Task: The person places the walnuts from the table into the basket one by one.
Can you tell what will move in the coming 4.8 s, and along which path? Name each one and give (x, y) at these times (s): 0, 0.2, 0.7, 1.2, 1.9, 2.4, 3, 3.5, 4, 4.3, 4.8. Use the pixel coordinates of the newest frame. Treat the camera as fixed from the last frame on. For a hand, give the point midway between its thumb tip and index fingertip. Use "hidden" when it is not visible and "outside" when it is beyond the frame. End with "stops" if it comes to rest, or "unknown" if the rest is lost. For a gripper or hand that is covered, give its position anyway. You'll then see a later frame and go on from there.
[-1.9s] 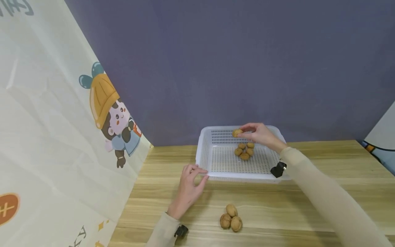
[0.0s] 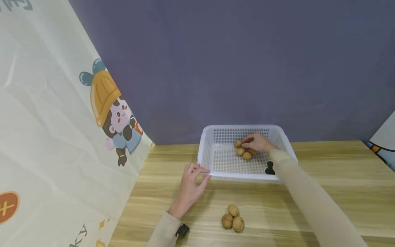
light brown walnut: (238, 224) (238, 224) (238, 224) (238, 224) (238, 224) (238, 224) (235, 227) (234, 223) (237, 188) (235, 162) (227, 142)
right hand: (245, 144) (245, 140) (241, 146) (239, 201) (241, 222) (240, 226) (237, 229) (236, 225) (240, 191) (240, 165) (230, 143)

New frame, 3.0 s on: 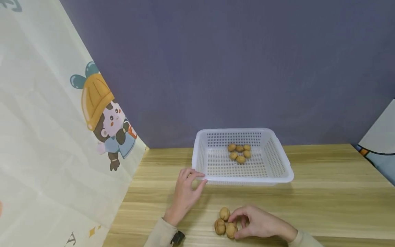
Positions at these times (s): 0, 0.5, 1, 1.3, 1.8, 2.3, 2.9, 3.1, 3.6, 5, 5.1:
light brown walnut: (231, 231) (230, 226) (232, 191) (230, 165) (221, 145) (224, 143) (225, 153) stops
right hand: (234, 233) (233, 228) (236, 194) (234, 168) (223, 146) (228, 143) (229, 152) (229, 154) (228, 147) (228, 218) (228, 218)

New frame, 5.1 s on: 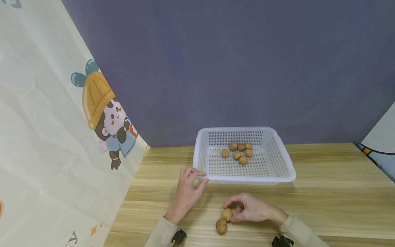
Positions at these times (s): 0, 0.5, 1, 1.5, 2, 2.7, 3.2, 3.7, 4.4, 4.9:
light brown walnut: (227, 215) (228, 214) (232, 202) (229, 183) (225, 151) (223, 135) (230, 143) (231, 150) (232, 153) (232, 154)
right hand: (229, 218) (231, 218) (235, 206) (231, 186) (227, 152) (225, 135) (232, 144) (233, 151) (235, 151) (227, 147)

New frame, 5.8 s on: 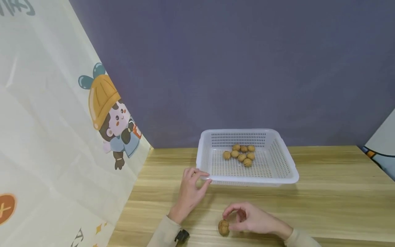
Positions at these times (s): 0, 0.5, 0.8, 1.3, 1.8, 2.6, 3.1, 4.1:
darker brown walnut: (224, 228) (224, 229) (224, 230) (224, 230) (224, 224) (235, 174) (233, 147) (234, 153)
right hand: (229, 225) (227, 232) (227, 233) (226, 232) (226, 226) (239, 175) (236, 147) (236, 152)

